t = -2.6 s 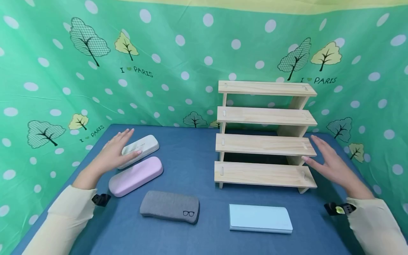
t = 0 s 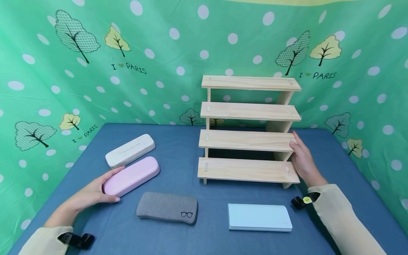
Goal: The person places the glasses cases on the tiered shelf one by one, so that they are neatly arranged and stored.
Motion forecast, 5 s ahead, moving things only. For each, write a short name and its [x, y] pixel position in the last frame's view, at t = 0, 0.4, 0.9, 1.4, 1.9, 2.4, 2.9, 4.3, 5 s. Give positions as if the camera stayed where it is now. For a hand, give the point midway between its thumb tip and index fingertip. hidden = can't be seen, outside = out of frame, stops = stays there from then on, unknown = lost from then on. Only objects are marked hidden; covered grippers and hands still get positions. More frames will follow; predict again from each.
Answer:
wooden tiered shelf: [249, 132] [233, 132] [221, 131] [214, 131] stops
pink glasses case: [131, 176] [132, 176] [129, 174] [122, 171] [126, 153] [151, 141] [171, 132] [201, 95] [216, 79]
left hand: [118, 183] [119, 183] [115, 179] [106, 176] [109, 159] [134, 145] [153, 133] [184, 93] [200, 77]
right hand: [291, 134] [275, 133] [263, 134] [257, 133] [254, 132] unknown

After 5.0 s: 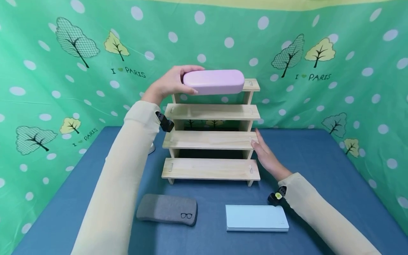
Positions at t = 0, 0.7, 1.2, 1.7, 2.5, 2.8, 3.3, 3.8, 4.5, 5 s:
left hand: [198, 80] [199, 74] [199, 76] [198, 73] [194, 72] [180, 73] [154, 97] [131, 126] [113, 143] [110, 148]

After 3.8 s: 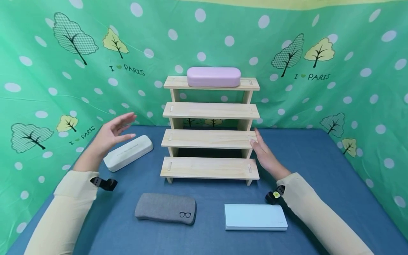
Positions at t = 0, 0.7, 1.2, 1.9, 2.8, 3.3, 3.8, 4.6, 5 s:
white glasses case: [129, 153] [129, 153] [129, 153] [131, 152] [135, 149] [139, 142] [142, 133] [141, 116] [153, 112]
left hand: [130, 124] [111, 142] [108, 147] [114, 155] [116, 155] [118, 148] [118, 138] [109, 124] [119, 118]

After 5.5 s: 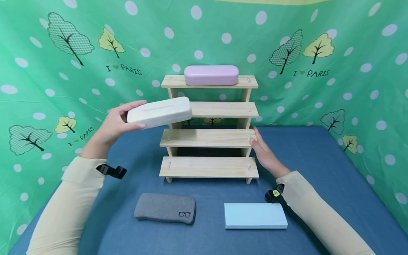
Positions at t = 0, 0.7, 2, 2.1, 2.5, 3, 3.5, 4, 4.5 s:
white glasses case: [159, 113] [189, 107] [210, 102] stops
left hand: [141, 114] [173, 104] [194, 99] [194, 100] [195, 100] [196, 100] [195, 100] [185, 101] [167, 117]

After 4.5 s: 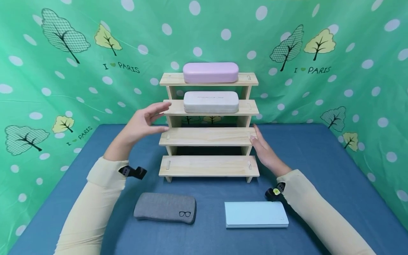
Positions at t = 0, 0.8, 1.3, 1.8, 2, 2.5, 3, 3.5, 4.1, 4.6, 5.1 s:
gray fabric glasses case: [164, 208] [164, 208] [164, 208] [164, 208] [164, 208] [164, 208] [164, 207] [165, 208] [167, 210] [169, 210] [171, 198]
left hand: [166, 115] [151, 166] [148, 186] [154, 201] [154, 204] [152, 207] [152, 208] [152, 207] [155, 207] [157, 206] [159, 194]

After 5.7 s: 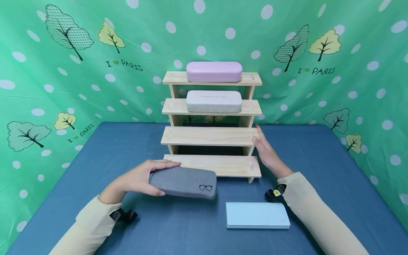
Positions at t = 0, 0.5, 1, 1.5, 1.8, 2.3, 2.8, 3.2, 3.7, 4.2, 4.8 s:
gray fabric glasses case: [182, 183] [190, 171] [196, 158] [202, 146] [205, 139] [211, 134] stops
left hand: [170, 179] [176, 167] [183, 157] [188, 144] [193, 136] [199, 131] [200, 130] [200, 130] [191, 129] [178, 134] [188, 160]

